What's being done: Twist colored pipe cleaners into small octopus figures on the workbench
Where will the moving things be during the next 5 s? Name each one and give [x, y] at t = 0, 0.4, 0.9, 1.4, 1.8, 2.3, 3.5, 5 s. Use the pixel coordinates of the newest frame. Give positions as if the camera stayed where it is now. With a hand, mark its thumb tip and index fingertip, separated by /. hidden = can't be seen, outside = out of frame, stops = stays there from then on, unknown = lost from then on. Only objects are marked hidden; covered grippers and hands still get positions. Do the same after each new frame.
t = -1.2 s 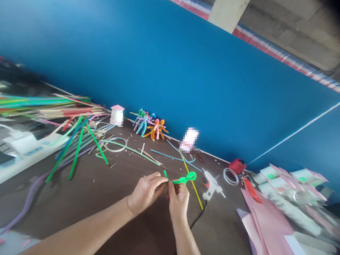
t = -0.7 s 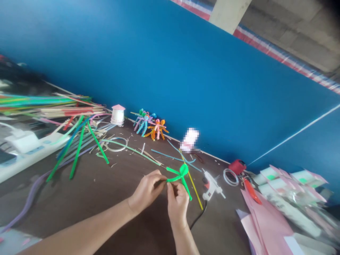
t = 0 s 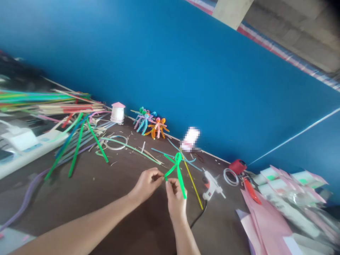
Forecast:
green pipe cleaner figure: [177, 166] [178, 167] [181, 171] [183, 182] [184, 186] [183, 185] [180, 180] [183, 180]
left hand: [164, 177]/[164, 181] [163, 179]/[164, 184] [168, 180]/[166, 185] [167, 183]/[164, 186] [164, 184]/[165, 188] [165, 179]/[162, 189] [166, 185]/[161, 190] [168, 187]/[166, 192]

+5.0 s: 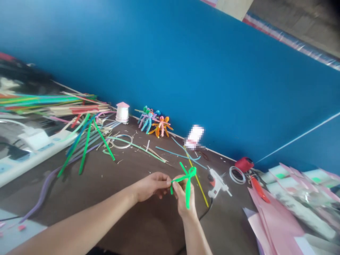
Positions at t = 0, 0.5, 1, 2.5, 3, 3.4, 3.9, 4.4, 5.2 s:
left hand: [172, 184]/[171, 189] [169, 185]/[172, 186] [173, 180]/[168, 189] [171, 188]/[173, 183] [169, 184]/[172, 183] [174, 179]/[171, 185] [171, 182]/[172, 171] [169, 180]/[173, 179] [170, 186]/[171, 186]

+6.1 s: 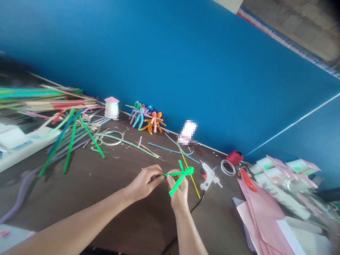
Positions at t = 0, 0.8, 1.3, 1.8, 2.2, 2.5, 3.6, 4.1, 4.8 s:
green pipe cleaner figure: [183, 174] [183, 172] [182, 174] [182, 175] [182, 176] [182, 177] [181, 174] [186, 172] [189, 171]
long green pipe cleaner: [92, 136] [92, 136] [92, 136] [92, 136] [92, 136] [92, 136] [92, 136] [92, 136] [86, 90]
left hand: [166, 177]/[165, 182] [161, 176]/[164, 175] [161, 175]/[164, 174] [161, 176]/[162, 176] [160, 176]/[165, 174] [162, 174]/[164, 175] [162, 176]/[163, 177] [134, 167]/[140, 168] [100, 117]/[101, 117]
right hand: [169, 175]/[169, 175] [171, 173]/[173, 176] [170, 174]/[172, 177] [169, 174]/[171, 177] [170, 174]/[171, 178] [169, 175]/[168, 175] [167, 175]/[167, 174] [173, 173]/[173, 173] [176, 172]/[177, 173]

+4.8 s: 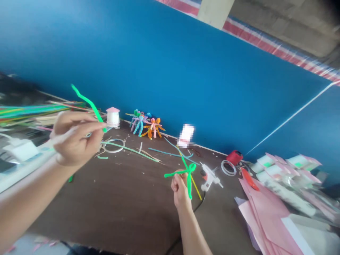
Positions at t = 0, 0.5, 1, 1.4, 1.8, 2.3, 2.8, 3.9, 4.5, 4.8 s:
green pipe cleaner figure: [188, 172] [187, 172] [180, 167] [171, 167] [176, 165] [173, 164] [159, 155] [160, 162] stops
long green pipe cleaner: [91, 105] [186, 169] [181, 157] [161, 158] [176, 150] [171, 150] [194, 171] [203, 175] [202, 190] [207, 205]
left hand: [103, 127]/[105, 127] [160, 197]/[168, 198] [163, 191]/[170, 192] [164, 194]/[168, 198] [163, 185]/[164, 186] [165, 178]/[162, 178] [160, 173]/[159, 172] [162, 178]/[160, 178] stops
right hand: [176, 174]/[176, 175] [177, 182]/[177, 181] [172, 179]/[172, 176] [168, 181]/[166, 181] [167, 177]/[164, 175] [166, 177]/[164, 172] [181, 170]/[179, 170] [165, 179]/[164, 179] [165, 179]/[164, 180] [165, 180]/[163, 183]

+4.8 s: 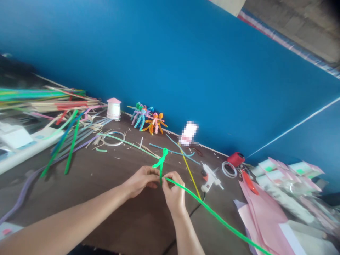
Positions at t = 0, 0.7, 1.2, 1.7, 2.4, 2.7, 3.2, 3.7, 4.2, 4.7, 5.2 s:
green pipe cleaner figure: [161, 161] [160, 159] [160, 159] [161, 161] [157, 160] [156, 159] [156, 160] [158, 160] [158, 158] [155, 155] [150, 152]
long green pipe cleaner: [210, 210] [210, 209] [209, 208] [212, 213] [208, 213] [208, 213] [205, 215] [213, 216] [188, 214] [209, 209] [194, 199]
left hand: [163, 178]/[162, 178] [163, 175]/[160, 176] [162, 175]/[160, 176] [163, 176]/[160, 177] [161, 174]/[161, 171] [161, 174]/[161, 170] [161, 175]/[160, 172] [161, 175]/[160, 173] [162, 174]/[158, 172] [160, 169]/[155, 168] [157, 166]/[151, 166]
right hand: [166, 179]/[163, 181] [166, 178]/[165, 180] [166, 178]/[165, 181] [166, 178]/[165, 182] [166, 178]/[164, 181] [166, 178]/[164, 182] [166, 178]/[164, 181] [165, 179]/[164, 183] [162, 180]/[162, 177] [190, 178]/[190, 175] [204, 179]/[206, 189]

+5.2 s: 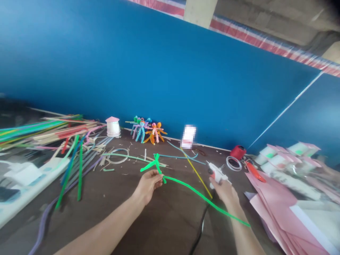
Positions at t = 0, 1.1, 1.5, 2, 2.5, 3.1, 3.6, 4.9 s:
green pipe cleaner figure: [156, 163] [165, 166] [164, 164] [158, 162] [160, 166] [160, 169] [163, 168] [161, 164]
long green pipe cleaner: [206, 200] [212, 222] [210, 216] [204, 216] [207, 206] [207, 205] [192, 214] [215, 184]
white hot glue gun: [218, 174] [188, 177] [215, 173] [215, 177] stops
left hand: [165, 175]/[160, 176] [169, 181]/[166, 179] [168, 180]/[164, 177] [167, 176]/[162, 175] [167, 177]/[165, 177] [166, 181]/[166, 179] [167, 180]/[164, 181] [169, 177]/[166, 178]
right hand: [211, 178]/[215, 187] [193, 190]/[192, 187] [214, 180]/[215, 181] [168, 179]/[166, 179] [171, 179]/[169, 179] [172, 182]/[171, 183] [172, 183]/[169, 184] [171, 179]/[169, 181]

